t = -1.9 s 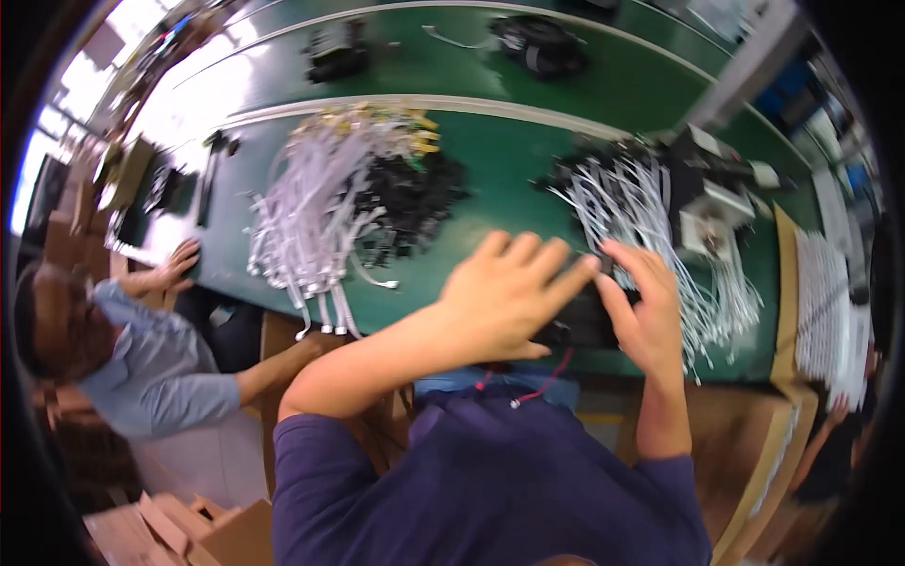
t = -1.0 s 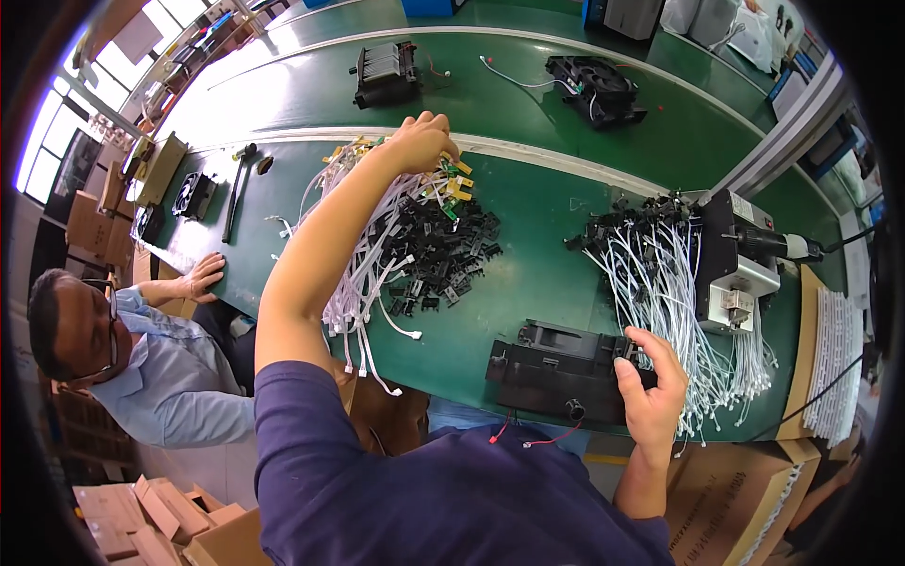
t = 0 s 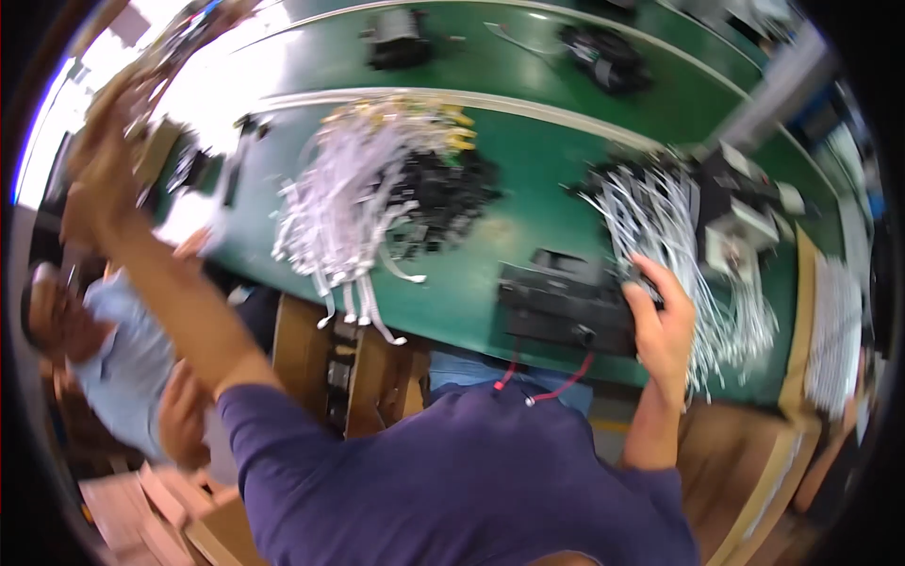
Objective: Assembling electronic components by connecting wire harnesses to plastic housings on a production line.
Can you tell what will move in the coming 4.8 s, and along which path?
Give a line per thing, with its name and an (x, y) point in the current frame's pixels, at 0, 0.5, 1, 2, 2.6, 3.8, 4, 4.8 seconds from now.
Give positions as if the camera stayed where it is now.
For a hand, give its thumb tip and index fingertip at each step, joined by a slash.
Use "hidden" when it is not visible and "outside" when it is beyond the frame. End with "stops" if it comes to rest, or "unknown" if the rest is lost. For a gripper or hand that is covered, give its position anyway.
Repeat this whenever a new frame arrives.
black plastic housing with heat sink: (568, 306) (590, 319) (616, 313) (619, 314) (624, 311) (611, 325) (609, 324) (609, 313)
green circuit board with white ribbon cable: hidden (592, 340) (601, 334) (591, 338) (606, 339) (603, 357) (600, 359) (601, 346)
black electric screwdriver: (756, 191) (756, 191) (756, 191) (803, 242) (809, 256) (743, 231) (746, 246) (773, 160)
left hand: (120, 103)/(125, 80) (575, 291)/(602, 283) (570, 295)/(601, 277) (568, 283)/(593, 272) (576, 279)/(604, 268) (586, 306)/(601, 285) (585, 301)/(598, 283) (581, 279)/(605, 227)
right hand: (632, 288)/(634, 259) (618, 280)/(622, 250) (674, 262)/(683, 227) (812, 233)/(803, 210) (874, 274)/(813, 186) (844, 274)/(703, 159) (835, 282)/(697, 167) (827, 164)/(796, 145)

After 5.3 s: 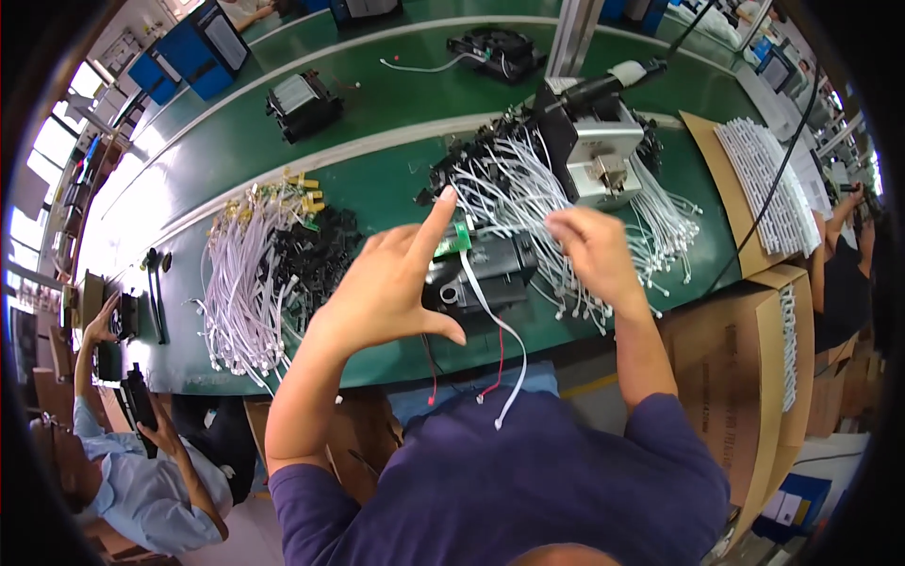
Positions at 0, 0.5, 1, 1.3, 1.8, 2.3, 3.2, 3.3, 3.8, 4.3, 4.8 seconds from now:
black plastic housing with heat sink: (474, 273) (481, 271) (470, 299) (485, 256) (191, 99) (215, 144) (252, 126) stops
green circuit board with white ribbon cable: (488, 308) (504, 269) (488, 309) (466, 261) hidden hidden hidden hidden hidden hidden hidden
small black plastic clip: hidden hidden hidden hidden hidden hidden (349, 238) (355, 244) (393, 244) (466, 296) (417, 328)
white wire with black switch: hidden hidden hidden hidden hidden hidden (646, 191) (651, 182) (701, 127) (482, 299) (430, 320)
left hand: (458, 326)/(441, 188) (450, 306)/(475, 203) (434, 341)/(461, 235) (370, 302)/(318, 168) (290, 270)/(288, 268) (335, 247)/(335, 244) (352, 245)/(345, 239) (359, 249)/(355, 238) (395, 255)/(390, 231) (467, 305)/(430, 253) (410, 326)/(384, 301)
right hand: (546, 236)/(543, 222) (548, 287)/(542, 272) (532, 329)/(536, 288) (536, 310)/(499, 192) (212, 90)/(197, 73) (243, 149)/(241, 125) (643, 169)/(645, 168) (653, 164)/(653, 163) (696, 129)/(692, 129) (476, 300)/(467, 293) (435, 319)/(425, 310)

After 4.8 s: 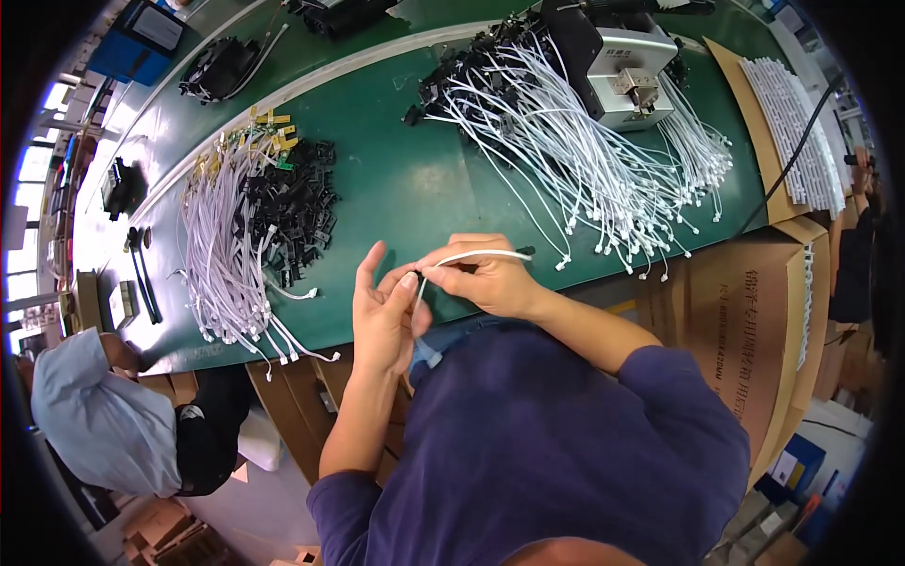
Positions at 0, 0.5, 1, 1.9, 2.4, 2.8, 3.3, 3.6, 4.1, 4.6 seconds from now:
black plastic housing with heat sink: (339, 13) (339, 13) (339, 13) (339, 13) (339, 13) (339, 13) outside outside (317, 41) (455, 284)
small black plastic clip: (417, 275) (351, 318) (409, 288) (464, 252) (475, 243) (493, 257) (479, 262) (480, 259) (743, 237) (589, 134)
white wire with black switch: (431, 266) (420, 286) (419, 272) (416, 324) (409, 337) (432, 287) (448, 254) (451, 262) (681, 218) (555, 147)
left hand: (408, 275)/(378, 246) (361, 322)/(300, 299) (418, 301)/(340, 236) (450, 263)/(448, 189) (454, 261)/(476, 208) (452, 200)/(448, 130) outside/(361, 2) outside (236, 101)/(276, 59) (410, 279)/(465, 213)
right hand: (436, 267)/(424, 257) (479, 243)/(471, 224) (495, 259)/(481, 253) (495, 281)/(481, 257) (480, 284)/(463, 244) (476, 269)/(493, 269) (470, 274)/(465, 251) (473, 270)/(466, 247) (743, 253)/(724, 209) (592, 151)/(574, 104)

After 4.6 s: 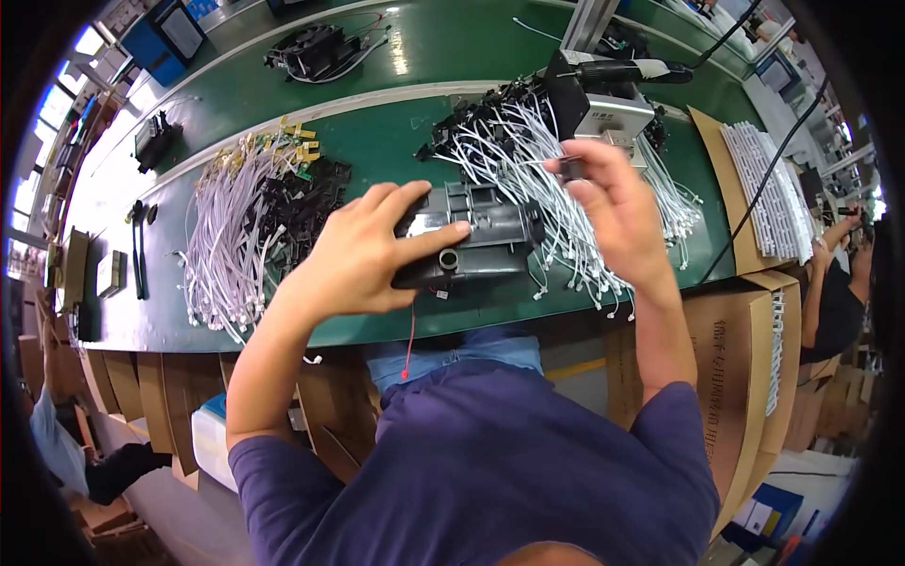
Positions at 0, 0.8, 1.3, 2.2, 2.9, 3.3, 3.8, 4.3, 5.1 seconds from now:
black plastic housing with heat sink: (467, 241) (468, 259) (435, 262) (432, 256) (451, 238) (495, 236) (500, 232) (500, 228) (545, 213)
green circuit board with white ribbon cable: hidden hidden hidden (192, 129) (313, 272) (481, 254) (480, 261) (482, 264) (473, 271)
black electric screwdriver: (629, 69) (629, 69) (629, 69) (629, 69) (629, 69) (629, 69) (629, 69) (629, 69) (659, 55)
small black plastic clip: (571, 170) (504, 213) (505, 215) (504, 208) hidden hidden hidden hidden hidden
white wire with black switch: (544, 178) (538, 309) (505, 315) (515, 309) (531, 295) (514, 296) (521, 295) (522, 296) (553, 232)
left hand: (408, 280)/(466, 223) (457, 315)/(487, 211) (292, 151)/(293, 148) (176, 95)/(186, 97) (291, 211)/(274, 182) (467, 234)/(477, 213) (462, 236)/(472, 218) stops
right hand: (573, 183)/(562, 146) (512, 223)/(510, 195) (513, 226)/(509, 197) (508, 221)/(507, 193) (502, 209)/(492, 183) (503, 209)/(489, 182) (501, 213)/(489, 186) (502, 217)/(489, 188) (669, 44)/(665, 43)

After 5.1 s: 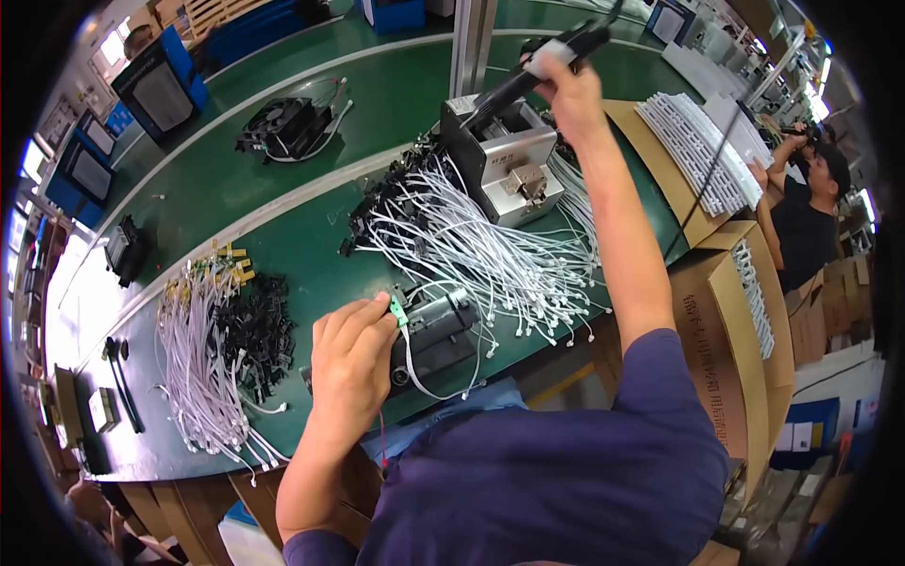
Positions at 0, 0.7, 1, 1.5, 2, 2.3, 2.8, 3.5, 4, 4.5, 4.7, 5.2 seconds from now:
black plastic housing with heat sink: (428, 334) (425, 329) (427, 328) (424, 331) (422, 335) (424, 337) (421, 341) (417, 316) (419, 321) (301, 259) (211, 89) (240, 140)
green circuit board with white ribbon cable: (410, 365) (404, 358) (410, 354) (408, 356) (407, 356) (408, 360) (405, 369) (404, 347) (396, 353) (290, 325) (189, 142) (210, 172)
black electric screwdriver: (540, 68) (569, 130) (567, 139) (331, 234) (342, 230) (299, 296) (510, 82) (521, 96) stops
white wire with black switch: (474, 304) (468, 304) (467, 299) (463, 363) (460, 369) (457, 373) (462, 370) (472, 327) (445, 309) (374, 170) (294, 149) hidden
left hand: (388, 333)/(388, 320) (384, 325)/(383, 311) (390, 322)/(389, 309) (393, 325)/(391, 311) (392, 330)/(393, 311) (395, 334)/(398, 310) (389, 329)/(384, 301) (411, 373)/(342, 240) (384, 378)/(371, 275) (189, 327)/(112, 253) (173, 347)/(154, 323) (239, 352)/(236, 351)
right hand: (545, 55)/(542, 54) (610, 112)/(558, 97) (642, 88)/(547, 82) (328, 82)/(278, 173) (368, 108)/(303, 165) (513, 197)/(273, 205) (631, 44)/(503, 22) (474, 280)/(460, 264) (464, 336)/(453, 282) (381, 248)/(354, 212) (225, 88)/(240, 74) (256, 157)/(236, 128)

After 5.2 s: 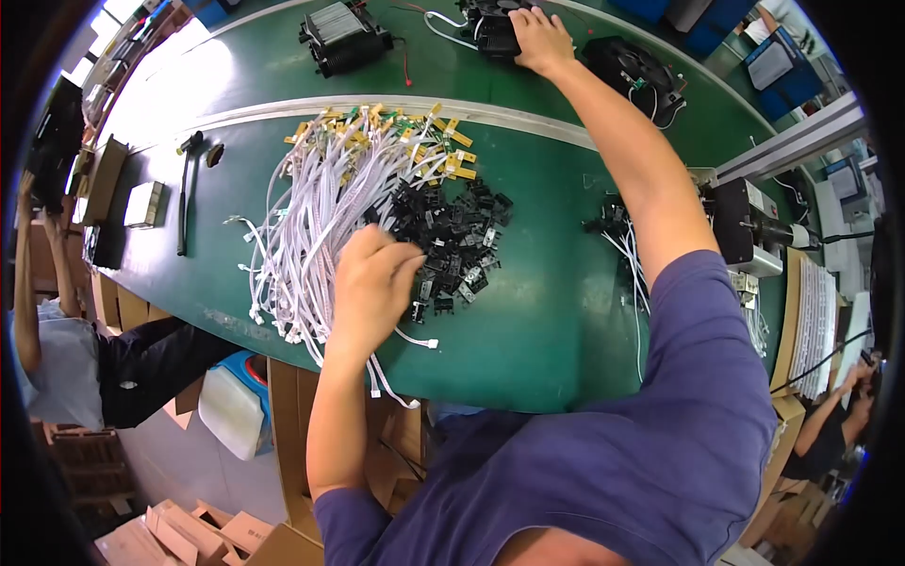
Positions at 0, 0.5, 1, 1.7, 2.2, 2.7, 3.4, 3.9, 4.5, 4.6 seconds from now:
black plastic housing with heat sink: (498, 27) (556, 50) (556, 50) (556, 50) (556, 50) (556, 50) (556, 50) hidden hidden hidden
green circuit board with white ribbon cable: (447, 34) (514, 50) (514, 50) (514, 50) (514, 50) (514, 50) (514, 50) hidden hidden hidden
small black plastic clip: hidden hidden (469, 205) (554, 284) (578, 300) (614, 344) (483, 366) (555, 363) (569, 332) (575, 334)
white wire with black switch: hidden hidden hidden (763, 259) (822, 266) (651, 353) (575, 359) (555, 381) (527, 383) (519, 384)
left hand: (410, 263)/(408, 260) (485, 220)/(468, 204) (468, 217)/(467, 198) (548, 299)/(558, 275) (577, 309)/(587, 285) (614, 355)/(602, 298) (488, 378)/(464, 330) (555, 376)/(559, 347) (567, 339)/(585, 319) (569, 344)/(594, 310)
right hand: (502, 54)/(503, 13) (763, 220)/(764, 204) (742, 275)/(742, 274) (785, 263)/(781, 270) (810, 282)/(805, 281) (636, 362)/(627, 358) (636, 355)/(629, 319) (617, 351)/(617, 345) (581, 364)/(581, 347) (579, 367)/(582, 347)

